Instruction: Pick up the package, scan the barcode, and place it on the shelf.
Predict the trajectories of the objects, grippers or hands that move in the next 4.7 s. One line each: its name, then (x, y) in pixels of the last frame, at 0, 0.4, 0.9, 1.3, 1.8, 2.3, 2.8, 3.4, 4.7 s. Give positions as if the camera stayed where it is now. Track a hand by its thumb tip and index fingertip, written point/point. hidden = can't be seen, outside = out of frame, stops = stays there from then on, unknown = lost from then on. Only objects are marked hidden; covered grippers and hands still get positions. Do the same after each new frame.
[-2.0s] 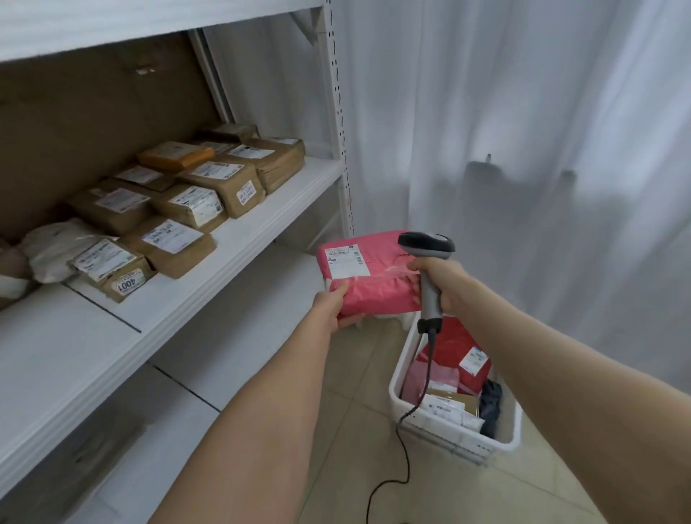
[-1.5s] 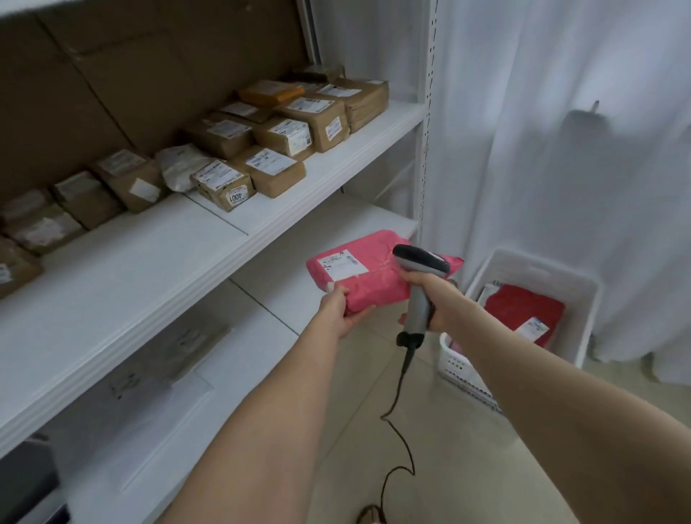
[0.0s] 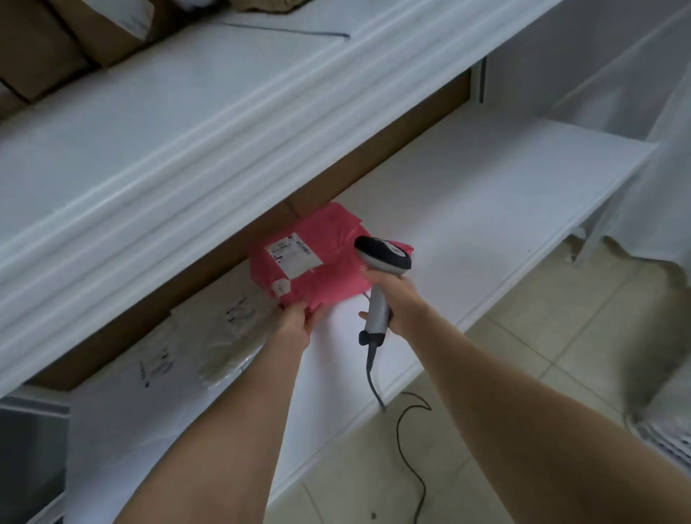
bright pink mailer bag: (314, 259) (289, 266) (307, 259) (324, 253) stops
corded barcode scanner: (381, 281) (361, 275) (385, 269) (536, 254) outside outside outside outside outside
left hand: (313, 304)/(313, 297) (290, 296)/(281, 294) unknown
right hand: (357, 274)/(366, 273) (342, 271)/(350, 275) (364, 259)/(370, 269) (511, 225)/(507, 243) outside outside outside outside outside

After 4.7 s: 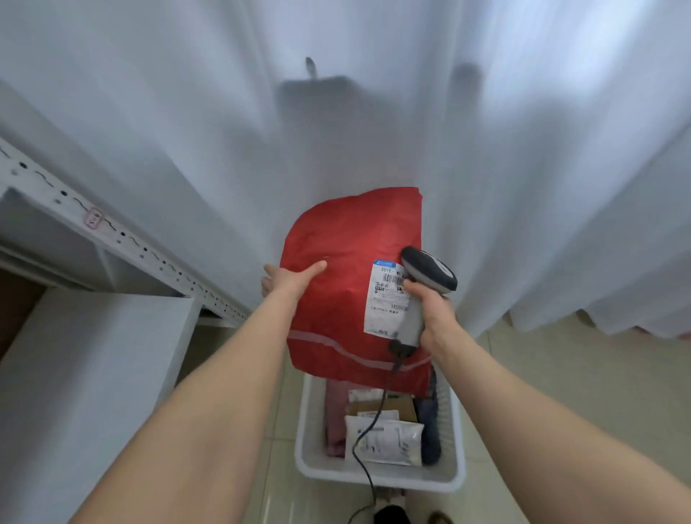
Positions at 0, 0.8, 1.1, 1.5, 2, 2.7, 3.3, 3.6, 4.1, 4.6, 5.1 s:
large red mailer bag: (354, 290) (304, 318) (227, 320) (162, 312) (146, 327) (154, 322) (136, 320) (107, 323) (69, 356) (120, 478) outside
corded barcode scanner: (419, 294) (466, 363) (416, 408) outside outside outside outside outside outside outside outside
left hand: (325, 261)/(266, 269) (285, 370)/(250, 362) (172, 365)/(143, 351) (70, 367)/(58, 357) (40, 382)/(27, 372) (38, 377)/(26, 369) (12, 384)/(10, 367) outside outside outside outside
right hand: (396, 289)/(401, 283) (403, 359)/(423, 335) (336, 416)/(350, 364) outside/(189, 506) outside outside outside outside outside outside/(171, 521) outside

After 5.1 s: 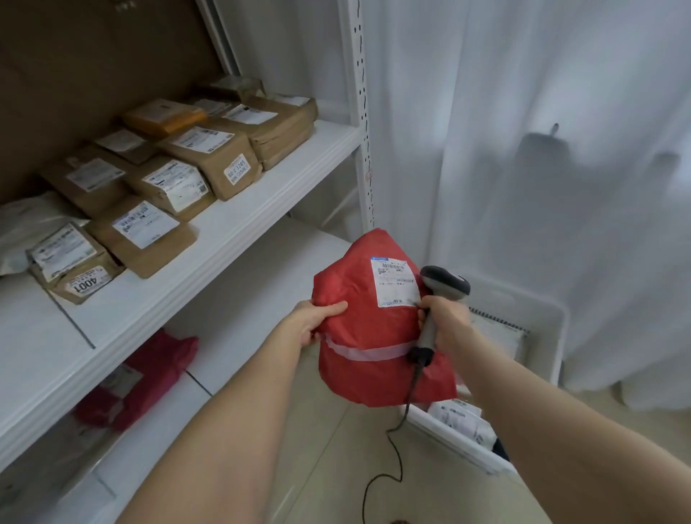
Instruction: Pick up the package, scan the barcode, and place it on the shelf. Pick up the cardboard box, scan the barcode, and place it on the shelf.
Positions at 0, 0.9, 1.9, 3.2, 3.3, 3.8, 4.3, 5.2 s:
large red mailer bag: (376, 322) (252, 329) (208, 330) (199, 330) stops
flat cardboard box: (470, 402) (470, 402) (470, 402) (470, 402) (470, 402) (470, 402) (478, 400) (493, 336)
corded barcode scanner: (436, 306) (279, 307) (260, 321) (446, 332) (474, 341) (543, 386) (506, 400) (535, 358)
left hand: (351, 306)/(338, 308) (215, 314)/(197, 308) (227, 332)/(207, 315) (415, 300)/(408, 287) (440, 309)/(431, 296) (491, 360)/(485, 349) (480, 396)/(474, 392) (484, 326)/(472, 325)
right hand: (418, 309)/(424, 305) (266, 311)/(269, 308) (247, 321)/(254, 320) (435, 315)/(434, 322) (462, 324)/(458, 333) (532, 369)/(528, 377) (499, 385)/(494, 395) (524, 343)/(522, 350)

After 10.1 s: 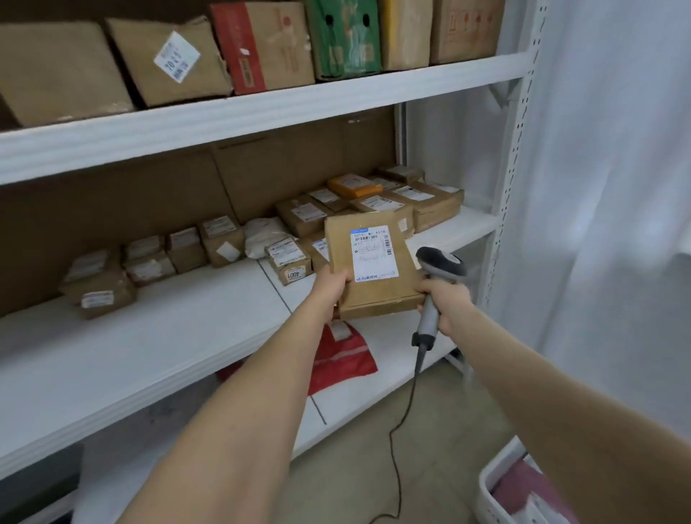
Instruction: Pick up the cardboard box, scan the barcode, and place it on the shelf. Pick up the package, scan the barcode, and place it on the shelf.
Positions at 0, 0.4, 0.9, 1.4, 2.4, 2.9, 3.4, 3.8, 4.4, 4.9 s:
flat cardboard box: (374, 263) (255, 286) (242, 287) (249, 289) hidden hidden hidden hidden hidden hidden
dusty pink mailer bag: (529, 492) (529, 492) (529, 492) (529, 492) (529, 492) (529, 492) (529, 492) (540, 498) (562, 478) (627, 426)
corded barcode scanner: (435, 290) (340, 295) (293, 279) (305, 271) (686, 428) outside outside (592, 517) (608, 497) outside
left hand: (349, 274)/(348, 264) (225, 286)/(229, 285) (217, 292)/(219, 293) (245, 263)/(232, 258) (601, 373)/(585, 351) (646, 427)/(634, 414) (582, 478)/(576, 466) (547, 497)/(545, 496) (567, 472)/(561, 467) (606, 410)/(584, 401)
right hand: (413, 290)/(421, 286) (317, 288)/(324, 288) (274, 275)/(281, 277) (286, 263)/(294, 267) (668, 396)/(654, 417) outside/(683, 476) (619, 501)/(617, 514) (580, 505)/(580, 510) (595, 489)/(595, 490) (681, 427)/(685, 422)

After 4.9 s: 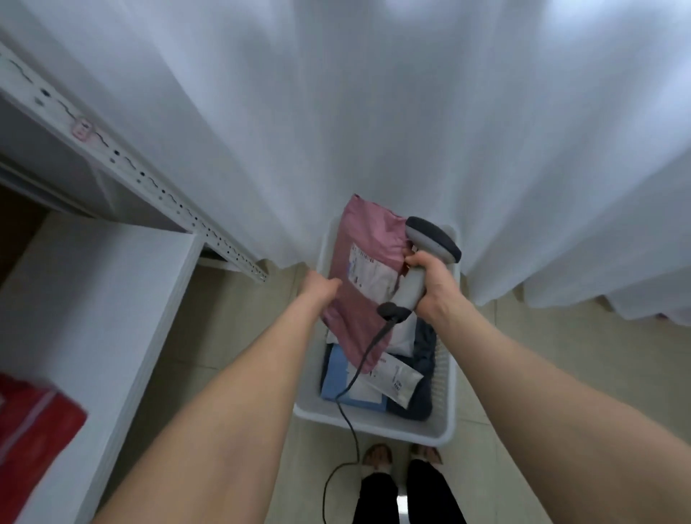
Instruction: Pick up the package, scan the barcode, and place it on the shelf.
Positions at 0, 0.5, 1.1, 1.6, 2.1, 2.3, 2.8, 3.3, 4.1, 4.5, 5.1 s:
dusty pink mailer bag: (365, 281) (335, 203) (278, 147) (246, 92) (223, 56) (234, 53) (235, 69) (214, 61) (165, 106) (98, 207) outside
corded barcode scanner: (421, 265) (464, 90) (463, 64) (425, 8) (430, 62) (421, 97) (433, 85) (444, 45) (372, 142) hidden hidden
left hand: (339, 282)/(320, 279) (288, 133)/(255, 176) (179, 3)/(195, 51) (119, 9)/outside (192, 61)/(202, 127) (197, 65)/(189, 104) (164, 64)/(145, 73) (128, 51)/(110, 63) (62, 109)/(51, 117) outside unknown
right hand: (401, 265)/(403, 255) (422, 107)/(411, 73) (402, 75)/(406, 56) outside (361, 72)/(388, 36) (368, 103)/(394, 83) (376, 92)/(375, 92) (368, 71)/(368, 57) (270, 156)/(280, 151) unknown

